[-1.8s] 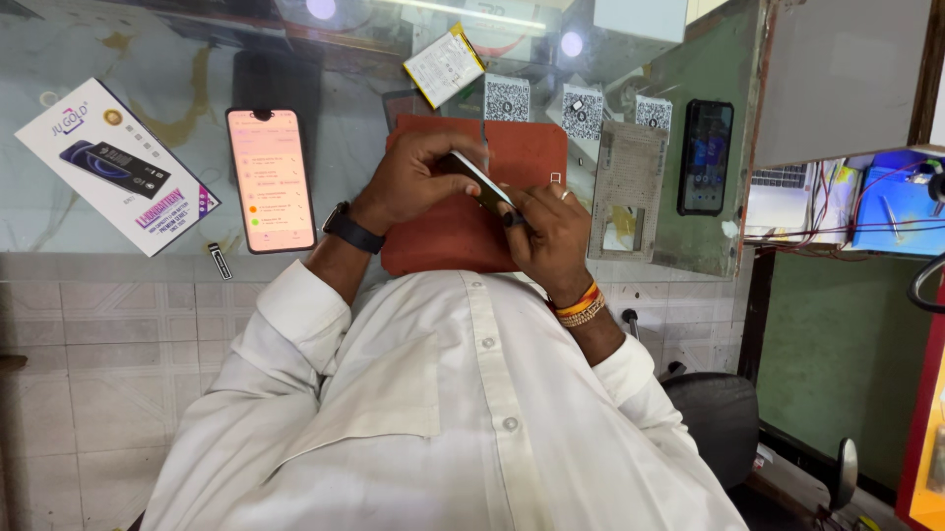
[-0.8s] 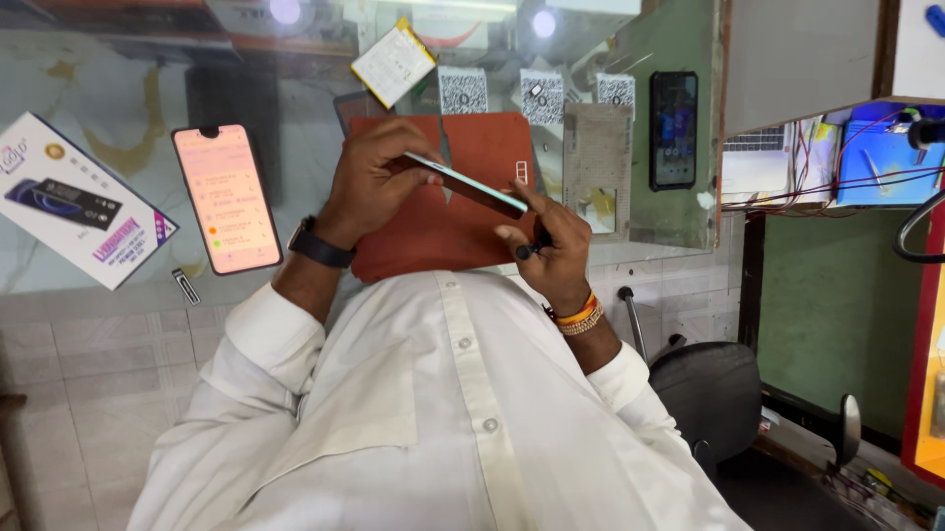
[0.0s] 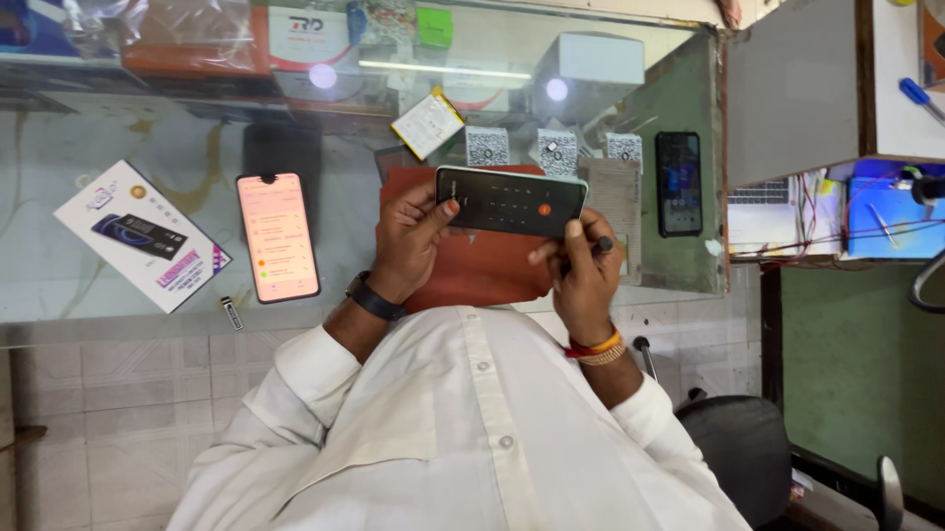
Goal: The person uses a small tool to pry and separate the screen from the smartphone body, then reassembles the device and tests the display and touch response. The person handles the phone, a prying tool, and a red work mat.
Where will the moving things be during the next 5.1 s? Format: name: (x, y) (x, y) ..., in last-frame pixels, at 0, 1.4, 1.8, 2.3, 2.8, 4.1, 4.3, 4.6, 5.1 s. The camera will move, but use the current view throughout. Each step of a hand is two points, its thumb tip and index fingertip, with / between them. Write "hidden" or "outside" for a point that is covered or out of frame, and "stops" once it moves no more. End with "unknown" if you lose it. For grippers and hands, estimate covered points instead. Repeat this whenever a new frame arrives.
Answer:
light-edged smartphone: (509, 202) (464, 208) (474, 209) (465, 205) (476, 212) (462, 224) (461, 225) (461, 224) (467, 229)
small black screwdriver: (600, 246) (528, 264) (523, 244) (528, 254) (523, 244) (531, 263) (519, 263) (520, 259) (539, 252)
left hand: (453, 202)/(461, 184) (419, 197)/(457, 163) (432, 201)/(469, 166) (413, 199)/(458, 160) (431, 210)/(470, 171) (425, 195)/(457, 178) (430, 204)/(459, 183) (441, 211)/(456, 178) (439, 207)/(460, 181)
right hand: (572, 226)/(559, 218) (502, 273)/(499, 247) (489, 252)/(499, 249) (505, 264)/(505, 248) (490, 254)/(499, 249) (491, 260)/(507, 221) (475, 261)/(494, 216) (475, 259)/(494, 217) (496, 243)/(504, 221)

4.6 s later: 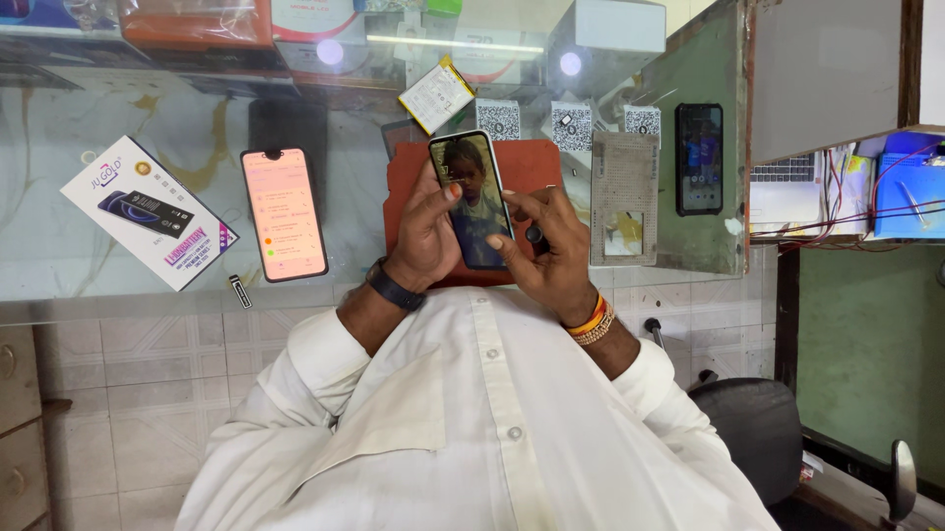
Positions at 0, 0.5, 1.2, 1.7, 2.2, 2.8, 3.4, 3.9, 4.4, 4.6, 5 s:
light-edged smartphone: (472, 199) (479, 205) (483, 205) (484, 208) (489, 205) (486, 206) (468, 202) (474, 195) (494, 175) (500, 177) (501, 206)
small black screwdriver: (534, 235) (554, 228) (559, 231) (555, 236) (559, 237) (556, 238) (577, 205) (591, 207) (576, 199) stops
left hand: (452, 185)/(466, 151) (449, 181)/(471, 154) (460, 182)/(476, 155) (453, 181)/(477, 156) (452, 177)/(482, 156) (488, 195)/(488, 162) (466, 184)/(470, 171) (442, 185)/(461, 167) (458, 162)/(480, 142) (478, 175)/(461, 120) (468, 206)/(472, 184)
right hand: (487, 236)/(506, 192) (509, 220)/(516, 196) (514, 219)/(523, 190) (514, 222)/(520, 197) (520, 223)/(526, 197) (516, 222)/(522, 198) (562, 210)/(569, 182) (578, 210)/(595, 189) (499, 232)/(502, 190) (525, 218)/(523, 192) (538, 242)/(535, 219)

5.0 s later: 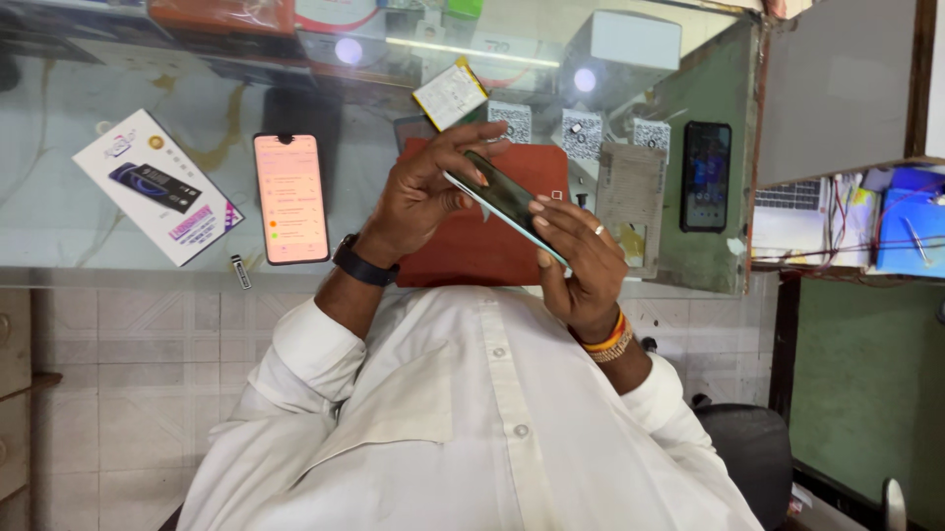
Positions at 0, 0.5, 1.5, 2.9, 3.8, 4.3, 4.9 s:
light-edged smartphone: (505, 204) (497, 191) (476, 217) (477, 214) (478, 213) (482, 211) (496, 216)
left hand: (472, 202)/(477, 180) (461, 180)/(471, 138) (477, 188)/(461, 154) (482, 186)/(467, 157) (485, 181)/(471, 151) (487, 181)/(471, 148) (509, 192)/(495, 165)
right hand: (539, 242)/(537, 219) (493, 262)/(505, 218) (494, 214)/(494, 213) (496, 203)/(501, 208) (498, 199)/(505, 206) (503, 198)/(498, 196) (522, 204)/(489, 188)

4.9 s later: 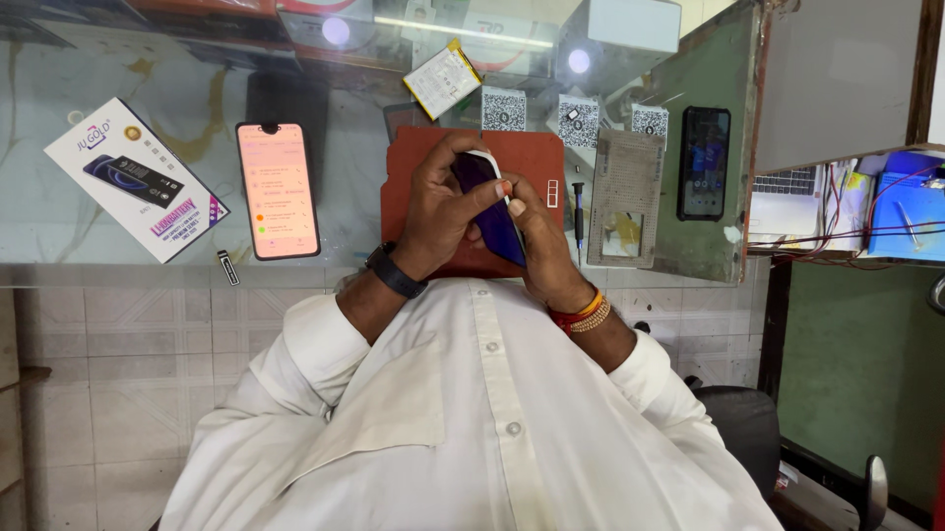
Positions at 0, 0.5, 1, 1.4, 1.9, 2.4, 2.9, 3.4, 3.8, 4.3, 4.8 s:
light-edged smartphone: (490, 209) (491, 215) (490, 232) (495, 240) (497, 240) (501, 239) (512, 235) (542, 233) (536, 234) (524, 212) (517, 199)
left hand: (504, 185)/(489, 157) (494, 179)/(492, 167) (492, 212)/(498, 203) (492, 222)/(499, 216) (501, 216)/(508, 211) (509, 212)/(517, 209) (512, 206)/(522, 186) (521, 203)/(525, 183) (495, 196)/(510, 189) (452, 201)/(476, 198) (457, 205)/(472, 194)
right hand: (518, 198)/(483, 180) (522, 206)/(473, 201) (517, 232)/(466, 230) (516, 236)/(470, 232) (521, 231)/(474, 230) (526, 229)/(477, 236) (545, 231)/(487, 233) (576, 223)/(511, 228) (570, 219)/(504, 227) (564, 203)/(490, 185) (554, 190)/(481, 178)

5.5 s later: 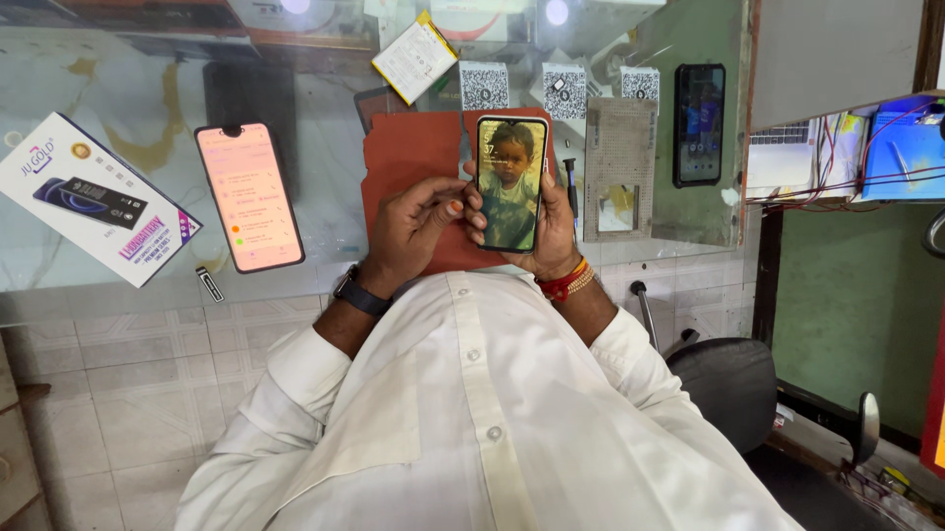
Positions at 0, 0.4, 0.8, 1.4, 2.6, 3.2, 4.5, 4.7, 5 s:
light-edged smartphone: (509, 184) (509, 184) (508, 185) (475, 180) (437, 162) (441, 171) (481, 199) (489, 193) (503, 185)
left hand: (457, 202)/(470, 187) (457, 204)/(469, 184) (454, 201)/(467, 179) (447, 158)/(446, 140) (418, 120)/(386, 99) (443, 140)/(406, 107) (498, 182)/(472, 134) (517, 182)/(487, 129) (527, 205)/(507, 107)
right hand: (549, 167)/(470, 163) (548, 168)/(470, 160) (548, 171)/(469, 160) (509, 167)/(464, 177) (504, 211)/(498, 196) (506, 223)/(498, 214) (505, 222)/(504, 224) (524, 203)/(520, 201) (524, 209)/(534, 171)

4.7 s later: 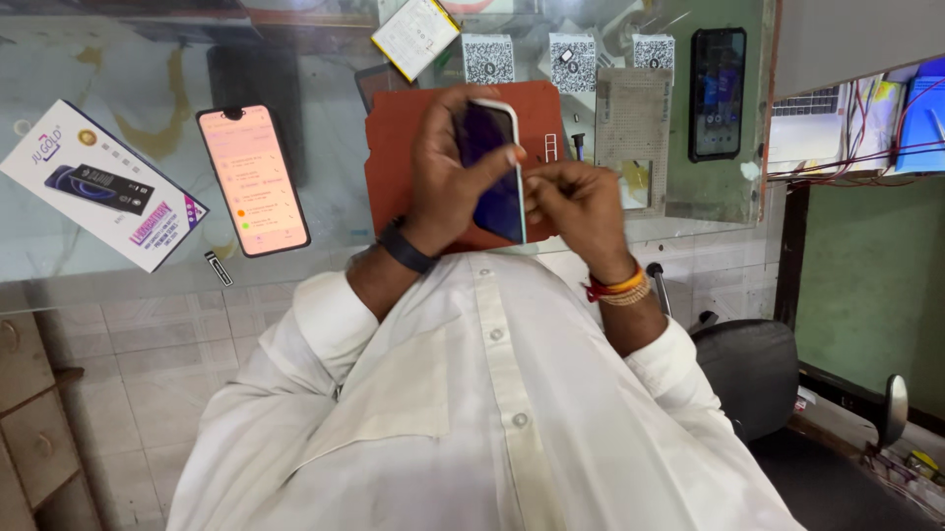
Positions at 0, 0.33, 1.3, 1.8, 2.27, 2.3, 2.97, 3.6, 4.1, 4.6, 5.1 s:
light-edged smartphone: (495, 170) (507, 158) (461, 148) (457, 158) (456, 164) (456, 165) (464, 165) stops
left hand: (522, 156)/(491, 101) (533, 180)/(510, 75) (437, 113)/(415, 101) (465, 131)/(425, 97) (469, 137)/(431, 103) (469, 137)/(430, 102) (483, 136)/(448, 101) (483, 137)/(449, 101) (482, 139)/(449, 103) stops
right hand: (531, 180)/(528, 178) (529, 184)/(539, 144) (540, 175)/(531, 159) (521, 200)/(513, 192) (511, 207)/(508, 206) (511, 208)/(507, 205) (512, 210)/(506, 203) (513, 210)/(507, 206) (515, 212)/(511, 208) stops

